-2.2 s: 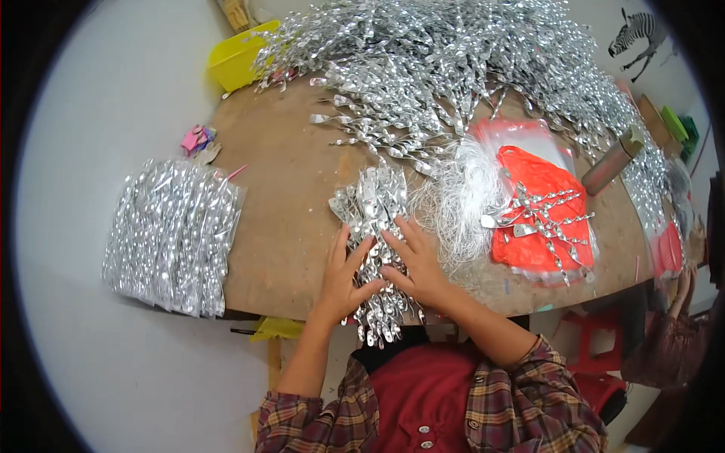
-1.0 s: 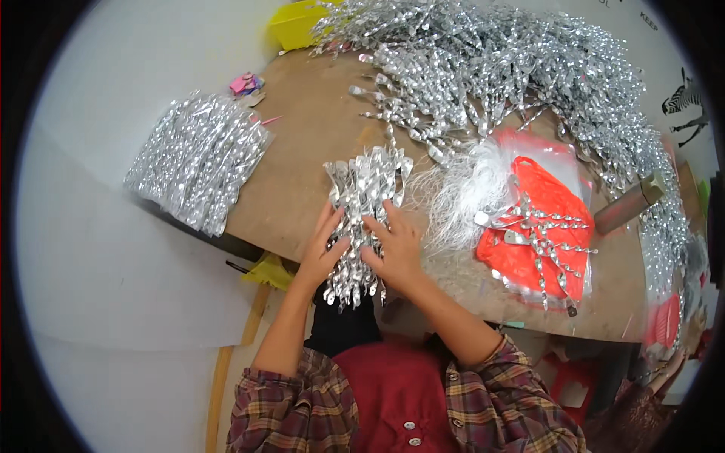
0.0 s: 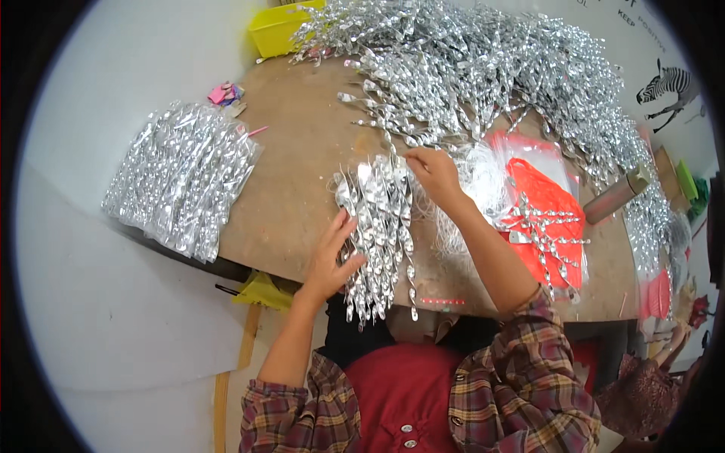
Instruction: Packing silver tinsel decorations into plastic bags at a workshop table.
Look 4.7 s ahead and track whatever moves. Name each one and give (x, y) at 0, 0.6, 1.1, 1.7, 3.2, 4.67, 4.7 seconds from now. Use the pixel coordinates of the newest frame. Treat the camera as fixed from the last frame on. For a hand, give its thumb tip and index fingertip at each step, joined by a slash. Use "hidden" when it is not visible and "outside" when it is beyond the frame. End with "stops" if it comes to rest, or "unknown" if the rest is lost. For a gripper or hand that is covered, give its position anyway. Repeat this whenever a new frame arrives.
bundle of silver twisted tinsel strands: (377, 236) (379, 238) (377, 236) (372, 234) (363, 236) (379, 255) (379, 255)
clear plastic bag with pink seal strip: hidden hidden hidden hidden (546, 153) (555, 216) (551, 221)
single silver twisted tinsel strand: (392, 145) (374, 96) hidden hidden hidden hidden hidden
left hand: (363, 257)/(353, 219) (366, 267)/(357, 229) (362, 255)/(344, 216) (351, 245)/(342, 212) (321, 242)/(318, 229) (545, 175)/(545, 176) (547, 170)/(547, 172)
right hand: (409, 162)/(406, 156) (400, 116)/(398, 109) (395, 260)/(402, 224) (489, 249)/(491, 232) (559, 164)/(559, 162) (556, 241)/(566, 205) (557, 237)/(565, 199)

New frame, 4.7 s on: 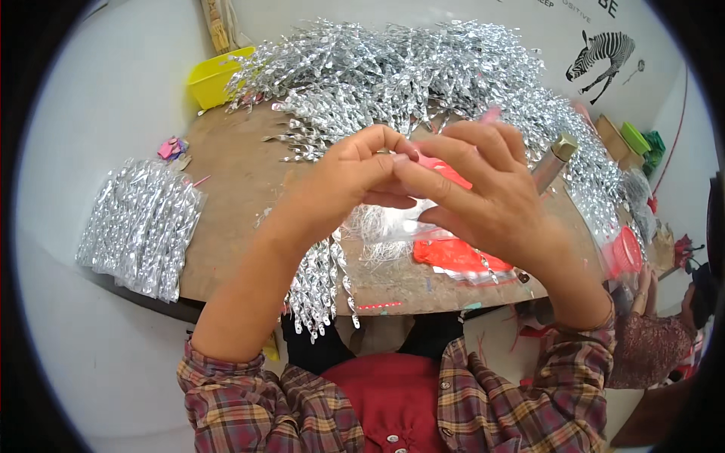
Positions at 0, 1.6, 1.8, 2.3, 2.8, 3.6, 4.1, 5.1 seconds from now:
clear plastic bag with pink seal strip: (421, 198) (379, 267) (328, 293) (375, 392) (347, 398) (328, 384) (321, 367) (315, 351)
left hand: (402, 156)/(412, 158) (167, 39)/(150, 50) (217, 142)/(202, 150) (328, 379)/(320, 374) (292, 356)/(287, 351) (271, 324)/(269, 321) (274, 299)/(274, 299) (272, 313)/(276, 309)
right hand: (439, 212)/(417, 173) (525, 41)/(523, 50) (413, 92)/(413, 103) (396, 348)/(396, 348) (366, 335)/(363, 336) (354, 298)/(349, 301) (352, 278)/(348, 280) (348, 291)/(345, 290)

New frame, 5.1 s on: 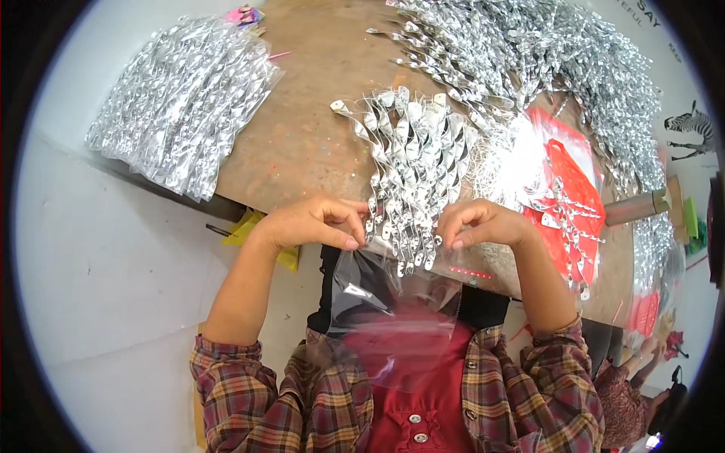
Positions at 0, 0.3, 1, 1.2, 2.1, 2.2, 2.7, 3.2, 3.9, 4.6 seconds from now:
bundle of silver twisted tinsel strands: (415, 176) (415, 176) (411, 174) (413, 175) (397, 236) (397, 242) (391, 241) (394, 231) (395, 232) (390, 242)
clear plastic bag with pink seal strip: (397, 311) (398, 310) (394, 291) (397, 296) (380, 270) (382, 270) (386, 275) (382, 291) stops
left hand: (354, 250)/(360, 245) (359, 246)/(362, 243) (362, 210)/(363, 209) (367, 210)/(369, 208) (368, 207)/(367, 210) (363, 208)/(362, 210) (363, 212)/(359, 211) (357, 206)/(356, 206) stops
right hand: (456, 250)/(453, 248) (455, 242)/(451, 241) (434, 125)/(433, 112) (408, 110)/(416, 87) (366, 154)/(363, 146) (366, 163)/(362, 161) (338, 156)/(342, 152) (479, 129)/(481, 133) (448, 130)/(452, 136) (406, 130)/(404, 139)

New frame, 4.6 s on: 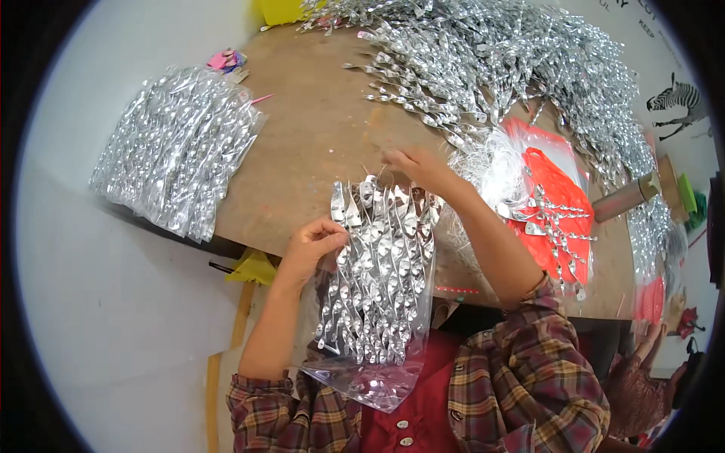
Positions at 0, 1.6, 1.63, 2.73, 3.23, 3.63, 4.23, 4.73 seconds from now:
bundle of silver twisted tinsel strands: (379, 268) (395, 177) (393, 156) (367, 146) (379, 155) (375, 153) (388, 155) (371, 164)
clear plastic bag with pink seal strip: (374, 311) (391, 240) (389, 213) (350, 145) (366, 152) (355, 140) (373, 133) (358, 143)
pair of silver twisted tinsel strands: hidden (412, 333) (412, 333) (407, 289) (438, 283) (570, 217) outside outside
left hand: (342, 237)/(342, 235) (277, 204)/(284, 206) (267, 182)/(274, 183) (240, 102)/(252, 101) (256, 101)/(268, 98) (255, 108)/(268, 104) (269, 102)/(282, 101) (280, 111)/(292, 107)
right hand: (382, 162)/(383, 171) (488, 209)/(488, 201) (502, 185)/(501, 176) (431, 292)/(421, 288) (426, 234)/(436, 205) (562, 203)/(561, 188) unknown

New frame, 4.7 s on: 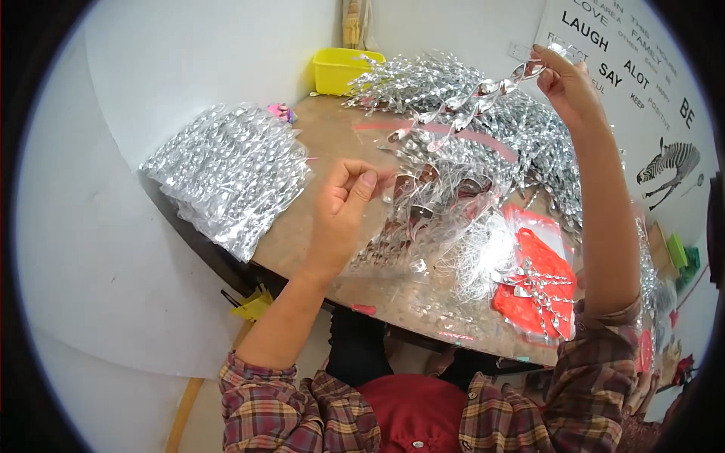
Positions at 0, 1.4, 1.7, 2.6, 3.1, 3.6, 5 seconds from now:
bundle of silver twisted tinsel strands: (419, 217) (410, 224) (415, 221) (397, 200) (343, 203) (346, 201) (325, 215)
clear plastic bag with pink seal strip: (413, 204) (401, 206) (409, 207) (392, 195) (337, 188) (341, 191) (322, 202)
pair of silver twisted tinsel strands: (481, 96) (481, 112) (468, 107) hidden hidden hidden hidden
single silver twisted tinsel strand: hidden hidden hidden hidden (392, 199) (424, 134) (399, 134)
left hand: (371, 174)/(376, 173) (354, 164)/(361, 164) (370, 170)/(377, 166) (332, 162)/(341, 159) (248, 179)/(252, 177) (262, 176)/(268, 173) (266, 174)/(272, 169)
right hand: (537, 48)/(555, 54) (559, 51)/(550, 45) (525, 43)/(522, 44) (460, 105)/(441, 97) (412, 216)/(406, 199) (436, 175)/(439, 168) (421, 161)/(410, 138)

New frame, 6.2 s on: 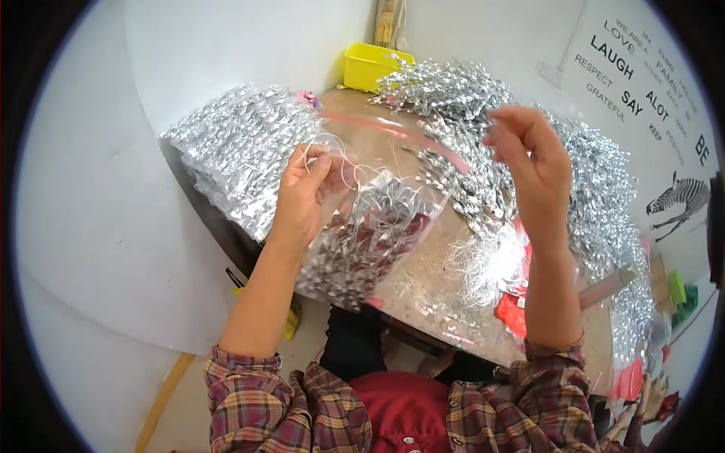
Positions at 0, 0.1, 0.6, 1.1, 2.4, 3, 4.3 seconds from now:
bundle of silver twisted tinsel strands: (362, 243) (359, 241) (354, 239) (404, 242) (418, 209) (410, 247) (406, 252)
clear plastic bag with pink seal strip: (368, 221) (368, 222) (360, 223) (413, 214) (434, 201) (412, 265) (407, 267)
left hand: (325, 156)/(327, 156) (328, 160)/(330, 159) (318, 153)/(320, 152) (355, 132)/(360, 137) (443, 120)/(441, 122) (388, 290)/(384, 279) (380, 319)/(384, 329)
right hand: (494, 135)/(489, 112) (477, 123)/(467, 96) (454, 224)/(451, 218) (517, 186)/(508, 189) (496, 261)/(496, 247) (420, 356)/(412, 346) (390, 331)/(394, 327)

